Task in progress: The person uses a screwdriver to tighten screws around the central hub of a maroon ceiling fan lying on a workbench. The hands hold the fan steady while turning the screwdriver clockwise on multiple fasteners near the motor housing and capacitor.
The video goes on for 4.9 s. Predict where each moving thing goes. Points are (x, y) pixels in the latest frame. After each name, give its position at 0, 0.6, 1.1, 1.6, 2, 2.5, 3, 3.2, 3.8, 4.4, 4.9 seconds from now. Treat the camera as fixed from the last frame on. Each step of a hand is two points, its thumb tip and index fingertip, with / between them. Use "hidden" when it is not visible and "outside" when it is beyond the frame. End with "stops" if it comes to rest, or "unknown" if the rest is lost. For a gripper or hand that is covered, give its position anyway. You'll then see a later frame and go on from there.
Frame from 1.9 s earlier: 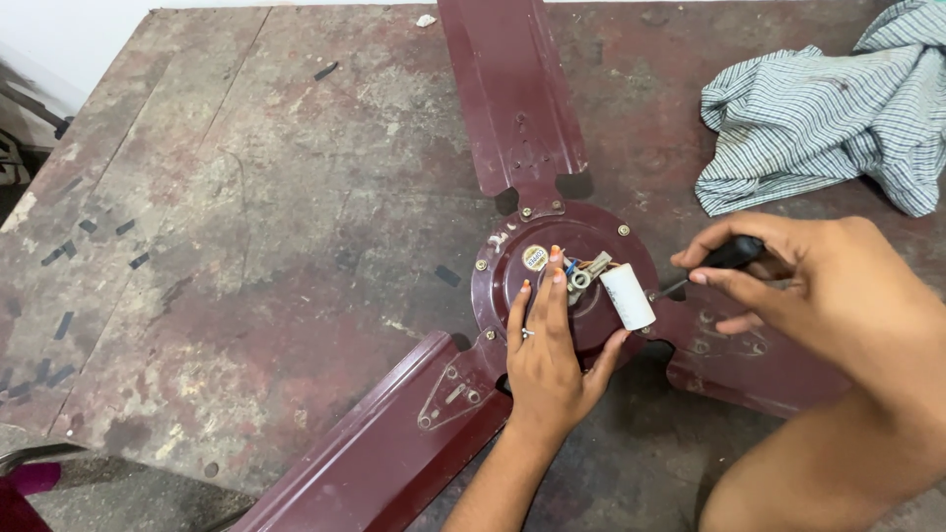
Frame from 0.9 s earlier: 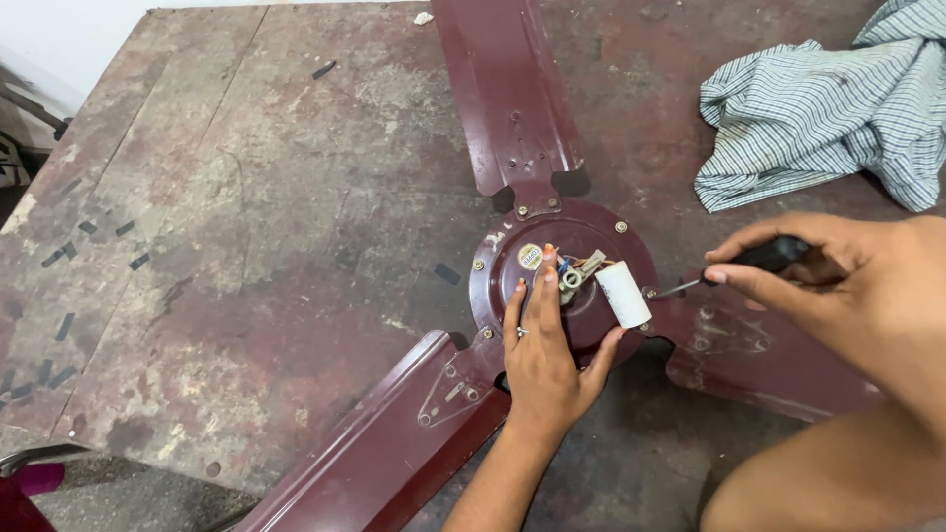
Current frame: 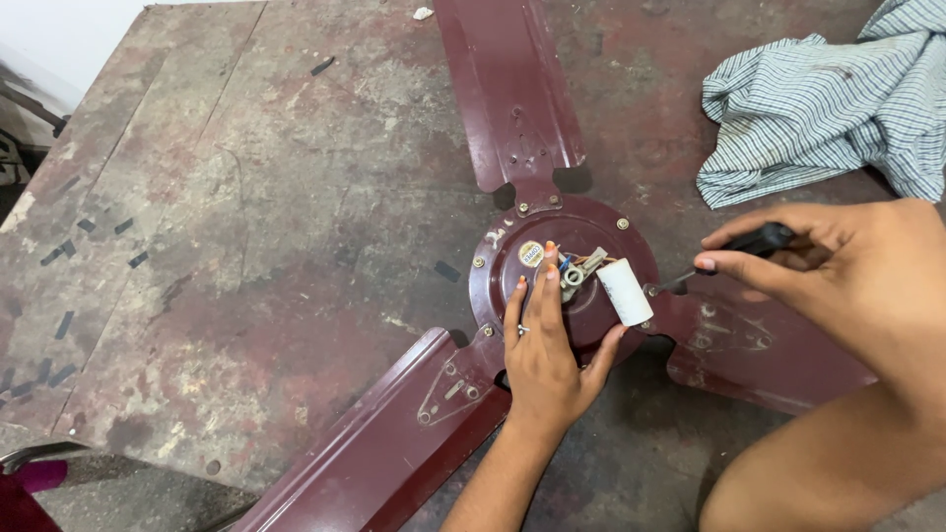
black-handled screwdriver: (739, 247) (728, 264) (730, 265) (718, 260) (725, 312) (709, 289) (717, 266) (732, 267) (721, 276) (720, 256) (722, 326)
right hand: (718, 264)/(715, 239) (709, 284)/(702, 265) (704, 287)/(687, 234) (697, 265)/(682, 252) (735, 333)/(703, 339) (711, 320)/(646, 294) (693, 290)/(663, 273) (697, 289)/(667, 251) (709, 301)/(681, 272) (707, 283)/(695, 263) (729, 358)/(687, 331)

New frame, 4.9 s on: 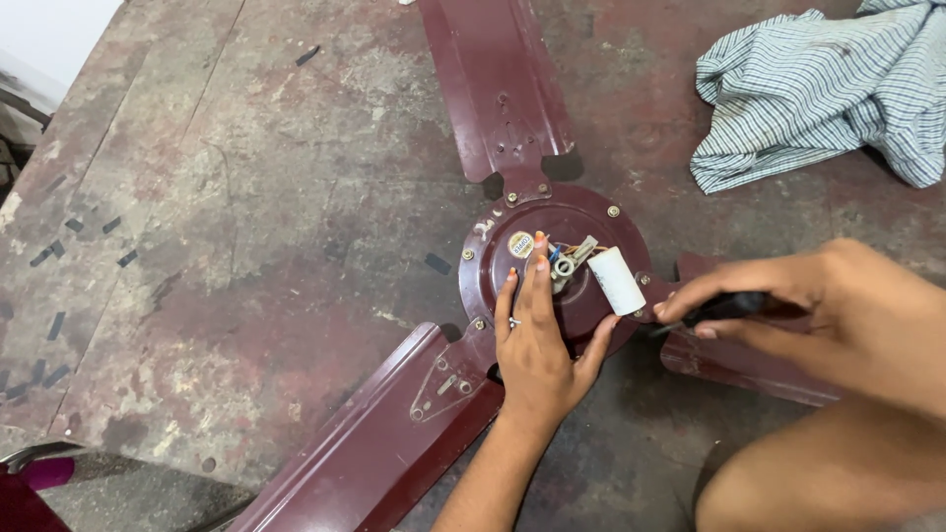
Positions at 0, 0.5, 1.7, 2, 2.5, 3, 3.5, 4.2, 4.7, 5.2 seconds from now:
black-handled screwdriver: (715, 309) (708, 294) (712, 280) (711, 274) (678, 269) (697, 287) (705, 276) (745, 294) (726, 311) (710, 312)
right hand: (723, 341)/(680, 315) (699, 329)/(664, 292) (696, 309)/(665, 270) (690, 306)/(657, 264) (656, 290)/(651, 268) (682, 315)/(657, 293) (678, 304)/(661, 274) (738, 316)/(690, 283) (723, 343)/(660, 290) (697, 336)/(624, 284)

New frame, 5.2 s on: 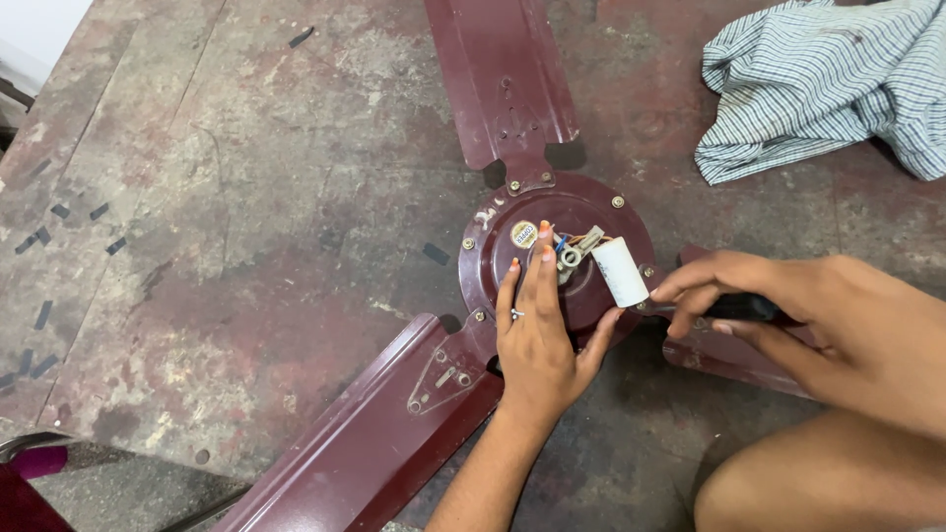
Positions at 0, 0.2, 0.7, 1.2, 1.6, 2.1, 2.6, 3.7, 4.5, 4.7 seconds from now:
black-handled screwdriver: (721, 307) (720, 303) (698, 285) (719, 280) (788, 120) (688, 138) (683, 139) (664, 132) (683, 147) (683, 150)
right hand: (708, 332)/(633, 278) (740, 337)/(674, 288) (688, 310)/(659, 289) (711, 301)/(691, 270) (758, 118)/(800, 92) (654, 126)/(683, 105) (647, 131)/(685, 112) (644, 139)/(658, 118) (668, 154)/(676, 119) (685, 167)/(694, 131)

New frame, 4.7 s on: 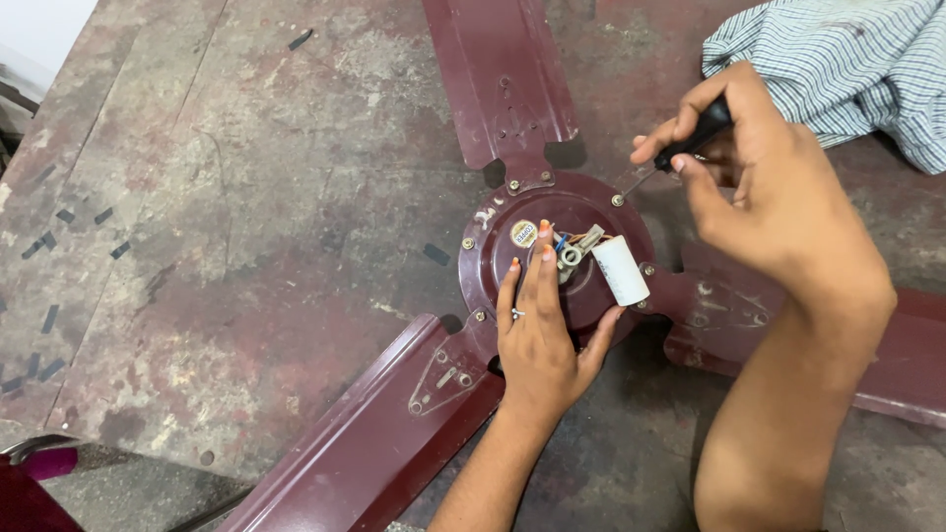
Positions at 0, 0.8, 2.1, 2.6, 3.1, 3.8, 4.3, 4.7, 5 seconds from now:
black-handled screwdriver: (683, 145) (664, 124) (528, 146) (510, 156) (516, 140) (600, 114) (588, 113) (599, 102) (582, 115)
right hand: (685, 162)/(694, 125) (662, 131)/(691, 88) (511, 146)/(520, 119) (496, 162)/(501, 135) (500, 140)/(501, 120) (580, 120)/(596, 106) (564, 121)/(580, 108) (582, 99)/(595, 94) (566, 120)/(573, 104)

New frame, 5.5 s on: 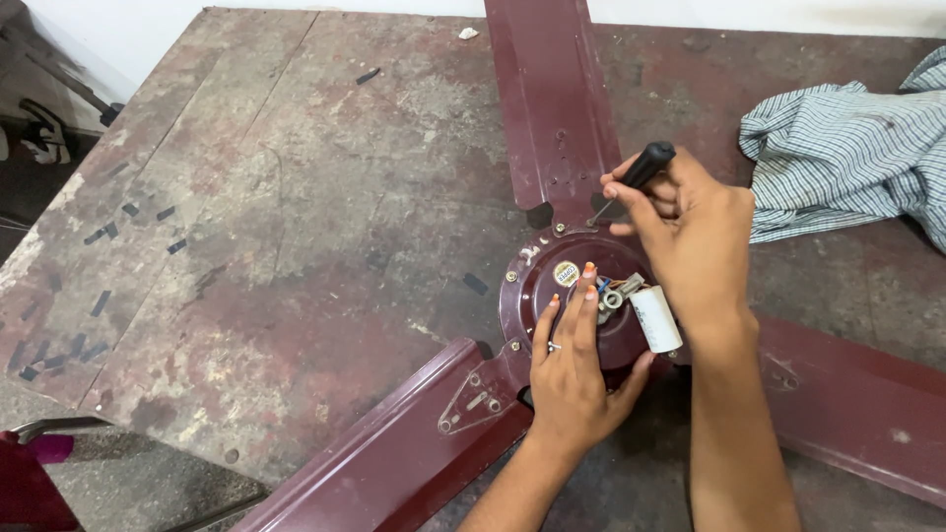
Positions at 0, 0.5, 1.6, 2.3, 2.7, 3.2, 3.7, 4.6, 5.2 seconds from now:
black-handled screwdriver: (636, 177) (631, 177) (538, 213) (543, 221) (550, 224) (550, 225) (552, 226) (547, 232) (533, 232)
right hand: (616, 177)/(621, 159) (615, 181)/(616, 157) (521, 230)/(536, 212) (521, 240)/(552, 139) (530, 237)/(535, 180) (530, 236)/(535, 191) (530, 233)/(541, 199) (523, 241)/(539, 209) (530, 252)/(519, 201)

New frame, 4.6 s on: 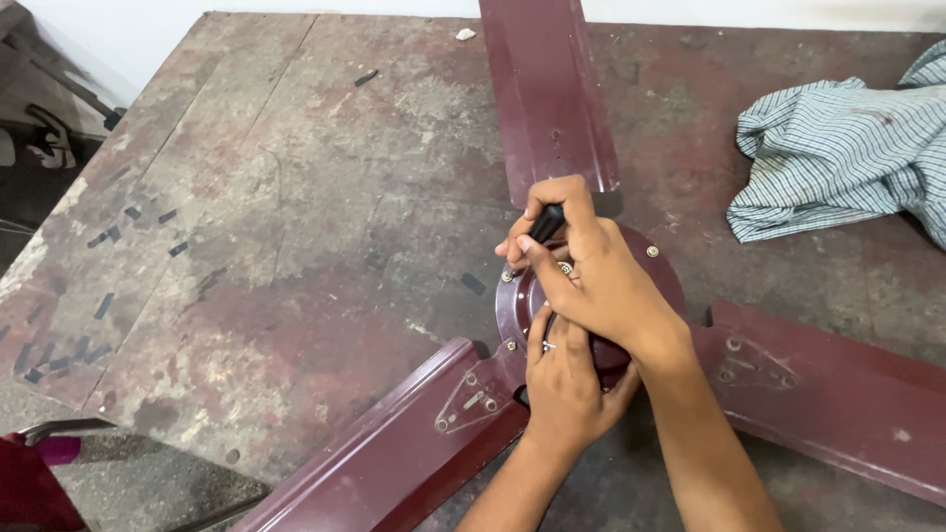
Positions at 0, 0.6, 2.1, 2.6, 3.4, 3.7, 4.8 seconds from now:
black-handled screwdriver: (541, 231) (527, 231) (529, 230) (516, 258) (539, 231) (527, 245) (540, 240)
right hand: (517, 240)/(533, 208) (524, 251)/(513, 200) (518, 237)/(523, 215) (491, 278)/(509, 247) (526, 235)/(526, 217) (520, 259)/(507, 239) (530, 243)/(521, 201)

